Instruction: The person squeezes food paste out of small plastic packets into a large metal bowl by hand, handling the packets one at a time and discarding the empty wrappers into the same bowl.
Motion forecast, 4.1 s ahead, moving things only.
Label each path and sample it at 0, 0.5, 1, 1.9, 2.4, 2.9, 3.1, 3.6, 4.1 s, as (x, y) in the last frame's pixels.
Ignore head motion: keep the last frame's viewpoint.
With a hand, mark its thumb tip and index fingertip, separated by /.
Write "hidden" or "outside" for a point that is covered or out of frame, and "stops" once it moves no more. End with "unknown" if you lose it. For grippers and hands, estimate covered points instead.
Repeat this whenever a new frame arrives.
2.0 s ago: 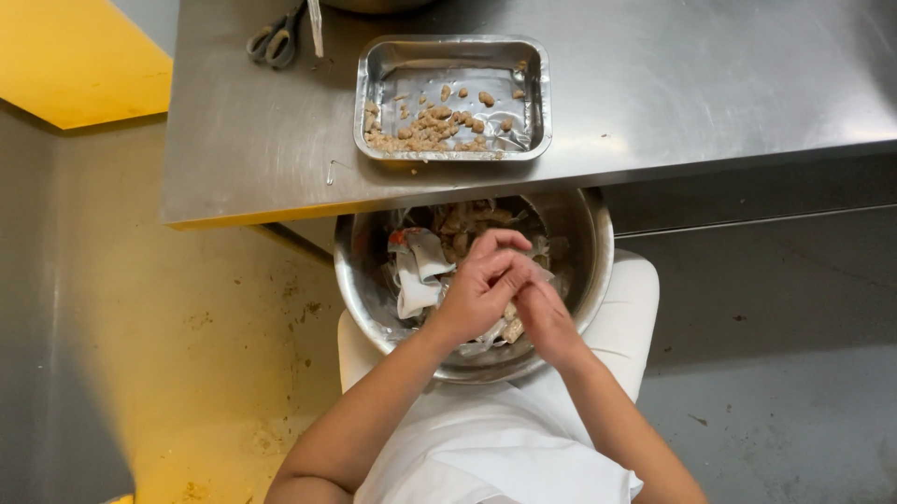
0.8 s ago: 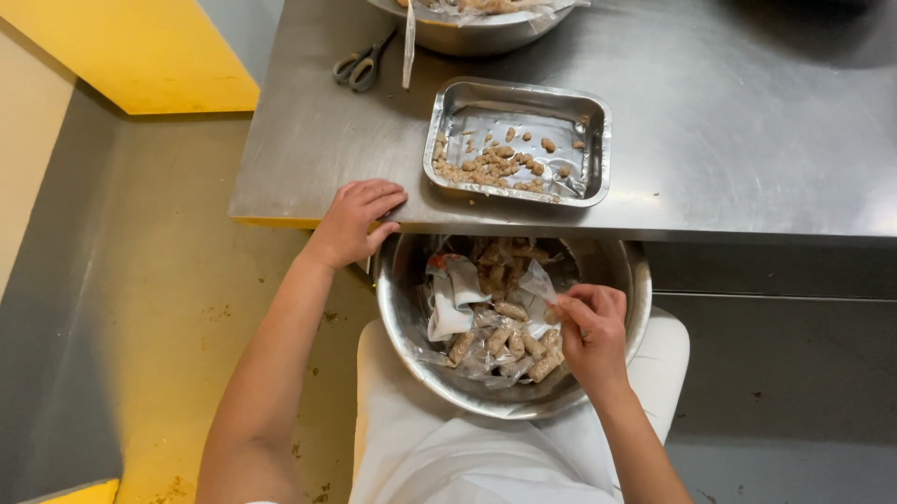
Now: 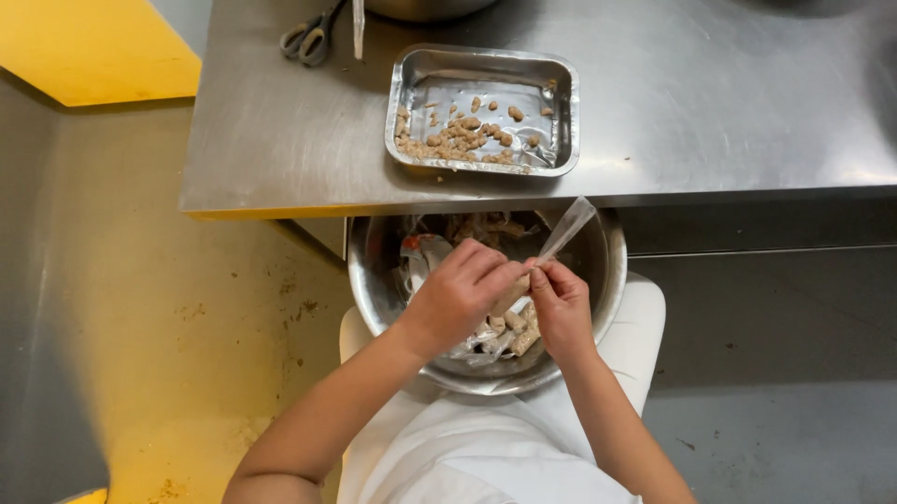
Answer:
plastic-wrapped paste packet: (513, 291) (519, 288) (514, 303) (493, 331) (501, 329) (499, 321) (483, 312) hidden hidden
left hand: (510, 271)/(524, 269) (366, 155)/(363, 145) (503, 279)/(508, 295) (489, 323)/(489, 316) (499, 314)/(501, 310) (498, 280)/(507, 288) (458, 252)/(468, 268) (508, 129)/(504, 118) (528, 340)/(529, 325)
right hand: (532, 266)/(523, 266) (516, 280)/(507, 286) (517, 281)/(515, 281) (495, 317)/(500, 308) (500, 321)/(493, 319) (496, 305)/(488, 308) (481, 313)/(475, 323) (568, 306)/(565, 301) (557, 314)/(556, 312)

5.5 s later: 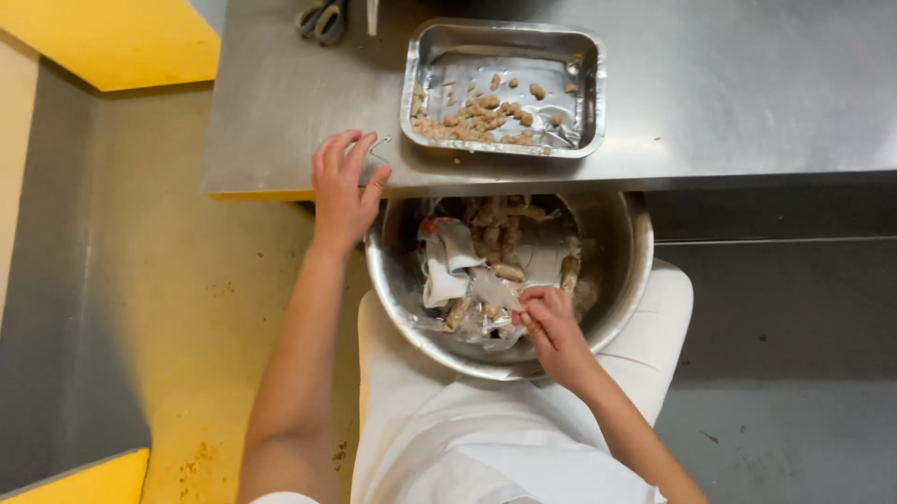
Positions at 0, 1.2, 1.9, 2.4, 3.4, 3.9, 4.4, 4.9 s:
plastic-wrapped paste packet: (510, 301) (543, 267) (516, 290) (507, 297) (511, 304) (497, 303) hidden hidden
left hand: (387, 167)/(373, 137) (381, 135)/(387, 119) (513, 271)/(518, 284) (506, 302)/(506, 299) (504, 281)/(502, 278) (496, 284)/(505, 279) (514, 224)/(516, 201) (548, 280)/(542, 243)
right hand: (524, 316)/(517, 325) (541, 267)/(531, 281) (517, 291)/(515, 282) (516, 302)/(515, 296) (508, 296)/(496, 298) (494, 299)/(489, 305) (576, 304)/(573, 301) (570, 244)/(564, 245)

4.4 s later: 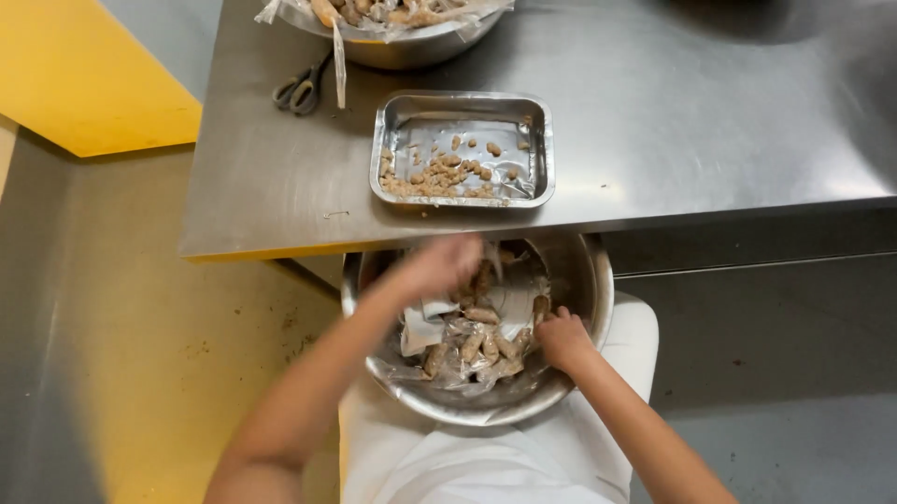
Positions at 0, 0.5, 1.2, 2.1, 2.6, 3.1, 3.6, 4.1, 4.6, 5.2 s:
plastic-wrapped paste packet: (541, 309) (525, 307) (481, 319) (492, 314) (500, 319) (494, 291) (500, 321) (489, 350) (483, 355) (493, 357)
white cloth with orange print: (423, 323) (423, 323) (423, 323) (423, 323) (423, 323) (423, 323) (423, 323) (423, 323) (423, 323) (426, 294)
left hand: (479, 271)/(480, 250) (516, 321)/(509, 286) (443, 265)/(439, 265) (495, 311)/(496, 304) (357, 205)/(358, 202) (515, 324)/(521, 333) (495, 324)/(493, 311) (485, 353)/(483, 350) (478, 357)/(480, 354) (437, 317)/(434, 306)
right hand: (549, 342)/(547, 340) (535, 286)/(529, 287) (492, 327)/(484, 342) (505, 297)/(501, 294) (503, 309)/(501, 309) (523, 280)/(514, 280) (500, 317)/(500, 311) (492, 351)/(491, 346) (486, 361)/(482, 358) (490, 329)/(482, 332)

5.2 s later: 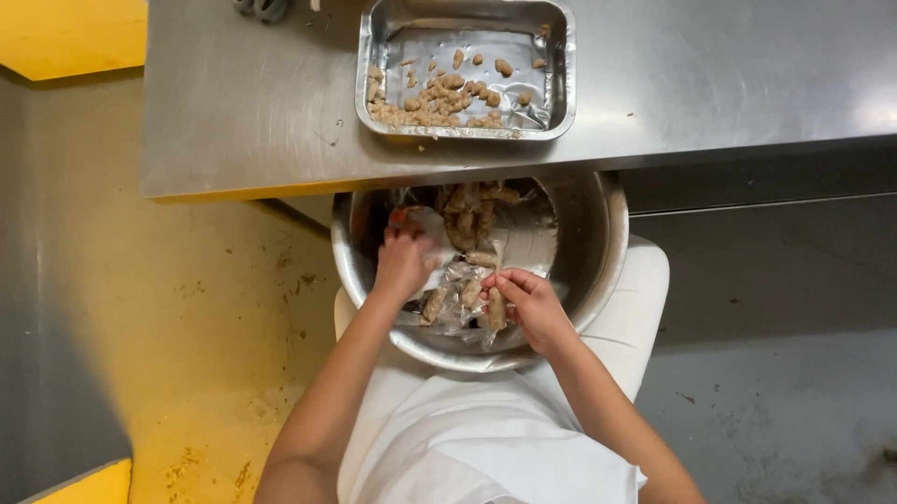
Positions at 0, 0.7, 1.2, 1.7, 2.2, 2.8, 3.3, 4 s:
plastic-wrapped paste packet: (496, 308) (486, 277) outside hidden hidden hidden hidden hidden
plastic-wrapped paste packet: hidden hidden hidden (538, 274) (489, 277) (487, 281) (504, 278) (485, 294)
white cloth with orange print: (423, 241) (440, 258) (440, 273) stops
left hand: (435, 262)/(432, 250) (430, 253)/(415, 212) (420, 21)/outside (547, 247)/(557, 247) (466, 220)/(475, 241) (388, 202)/(401, 199) (503, 265)/(509, 267) (342, 136)/(339, 127)
right hand: (494, 277)/(485, 281) (486, 262)/(475, 265) (549, 290)/(539, 290) (553, 262)/(540, 238) (500, 288)/(488, 299) (514, 262)/(509, 255) (517, 261)/(515, 256) (498, 273)/(489, 281)

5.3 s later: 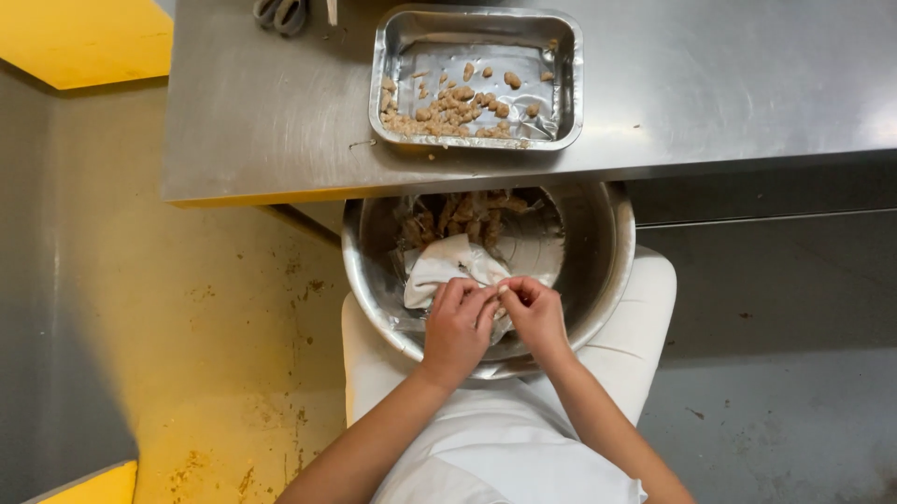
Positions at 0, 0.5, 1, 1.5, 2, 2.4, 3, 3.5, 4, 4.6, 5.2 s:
plastic-wrapped paste packet: (499, 302) (492, 309) (493, 309) (514, 315) (504, 289) (508, 273) hidden hidden hidden hidden hidden
plastic-wrapped paste packet: hidden hidden hidden hidden hidden hidden (523, 303) (503, 315) (515, 278) (514, 292) (514, 267)
white cloth with orange print: (450, 267) (450, 267) (450, 267) (451, 268) (472, 262) (451, 284) (438, 275) stops
left hand: (496, 301)/(494, 293) (488, 304)/(486, 299) (484, 299)/(493, 298) (489, 278)/(496, 259) (494, 261)/(495, 269) (470, 262)/(433, 208) (477, 157)/(472, 90) (528, 252)/(527, 284) (373, 181)/(358, 143) (515, 275)/(504, 288) (368, 165)/(379, 164)
right hand: (501, 291)/(498, 286) (495, 301)/(498, 291) (501, 301)/(498, 296) (517, 285)/(505, 287) (500, 285)/(502, 296) (515, 256)/(502, 256) (524, 294)/(517, 293) (513, 298)/(499, 305) (521, 287)/(512, 295) (526, 263)/(521, 260) (526, 272)/(524, 268)

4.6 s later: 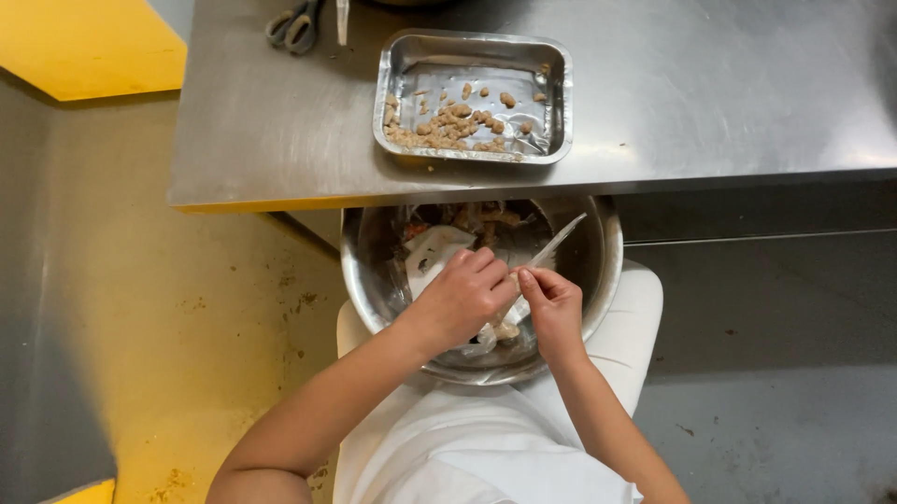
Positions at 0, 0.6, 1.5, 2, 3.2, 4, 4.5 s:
plastic-wrapped paste packet: (507, 297) (507, 275) (494, 301) (499, 309) (487, 306) hidden hidden
plastic-wrapped paste packet: hidden hidden hidden hidden hidden (484, 275) (502, 264)
white cloth with orange print: (435, 259) (435, 259) (435, 259) (435, 259) (499, 267) (435, 284) (435, 284)
left hand: (508, 279)/(499, 292) (371, 175)/(381, 175) (498, 269)/(504, 280) (499, 311)/(498, 310) (483, 291)/(479, 287) (446, 281)/(450, 257) (511, 335)/(499, 332)
right hand: (519, 270)/(514, 268) (519, 280)/(517, 276) (508, 284)/(509, 282) (506, 308)/(503, 297) (483, 300)/(479, 308) (493, 285)/(487, 266) (506, 276)/(507, 257)

